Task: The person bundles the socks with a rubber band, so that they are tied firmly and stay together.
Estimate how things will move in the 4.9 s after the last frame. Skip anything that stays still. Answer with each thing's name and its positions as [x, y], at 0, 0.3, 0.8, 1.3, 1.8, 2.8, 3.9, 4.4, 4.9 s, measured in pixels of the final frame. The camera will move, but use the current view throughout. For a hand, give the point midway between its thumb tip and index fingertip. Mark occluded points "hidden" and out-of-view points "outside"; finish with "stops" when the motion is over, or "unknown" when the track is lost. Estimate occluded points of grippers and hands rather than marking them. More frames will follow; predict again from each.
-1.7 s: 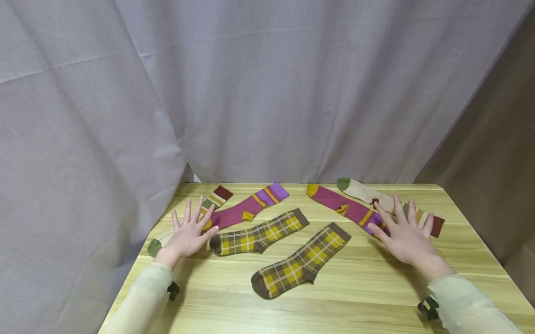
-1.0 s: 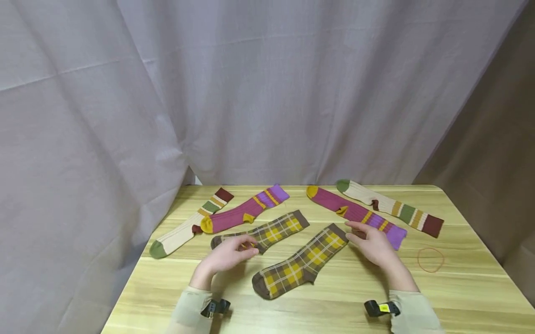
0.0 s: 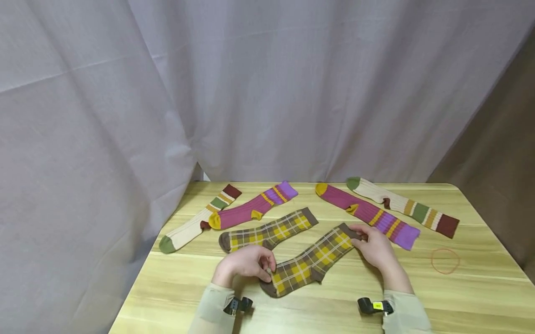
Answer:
left hand: [280, 274] [276, 273] [277, 268] [275, 262] [278, 248] [273, 252] [265, 243] [249, 233] [236, 228]
right hand: [358, 232] [360, 234] [360, 236] [366, 246] [367, 251] [371, 260] [372, 253] [374, 241] [350, 231]

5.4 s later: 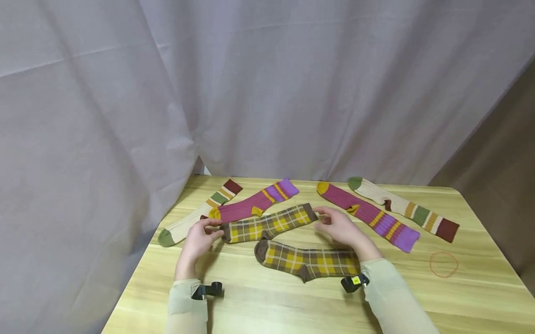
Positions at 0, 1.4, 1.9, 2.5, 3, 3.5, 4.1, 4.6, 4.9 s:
brown and yellow plaid sock: [267, 225] [267, 226] [265, 227] [268, 226] [268, 220] [285, 226] [313, 254] [312, 262] [311, 262]
left hand: [232, 226] [235, 230] [235, 229] [233, 224] [232, 221] [244, 223] [270, 239] stops
right hand: [322, 216] [313, 215] [312, 218] [312, 213] [318, 206] [344, 215] [375, 246] [374, 257] [370, 258]

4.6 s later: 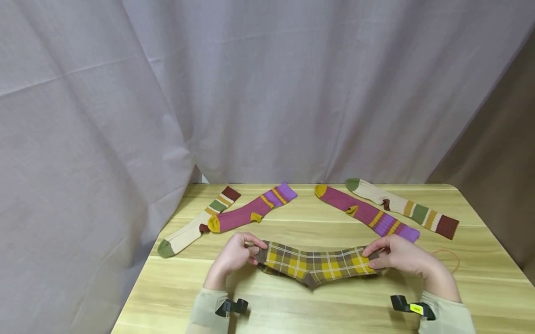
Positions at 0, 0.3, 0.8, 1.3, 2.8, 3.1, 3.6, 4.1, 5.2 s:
left hand: [271, 249] [272, 248] [272, 248] [271, 251] [266, 246] [266, 247] [265, 246] [264, 244] [266, 227]
right hand: [375, 258] [371, 259] [371, 259] [368, 258] [370, 252] [369, 250] [367, 246] [364, 246] [365, 240]

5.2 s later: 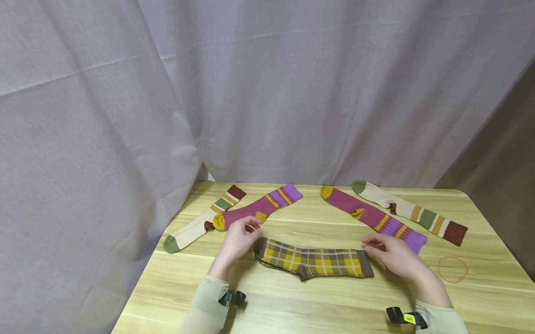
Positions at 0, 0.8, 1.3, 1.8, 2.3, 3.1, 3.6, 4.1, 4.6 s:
magenta sock with purple cuff: [258, 210] [258, 210] [257, 210] [271, 216] [288, 224] [289, 225] [288, 226] [290, 229] [293, 221]
left hand: [271, 226] [286, 205] [286, 213] [300, 220] [317, 229] [251, 212] [255, 221] [256, 217] [257, 207]
right hand: [370, 243] [355, 240] [356, 238] [346, 236] [338, 223] [339, 221] [340, 223] [339, 223] [348, 214]

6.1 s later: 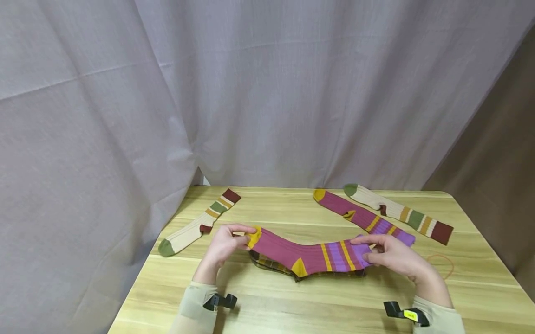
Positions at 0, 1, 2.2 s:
right hand: [365, 249] [362, 257] [364, 216]

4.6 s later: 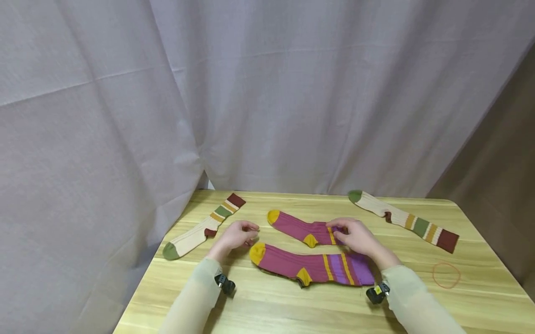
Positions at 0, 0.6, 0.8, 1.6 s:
left hand: [268, 230] [277, 216] stops
right hand: [339, 228] [359, 231] stops

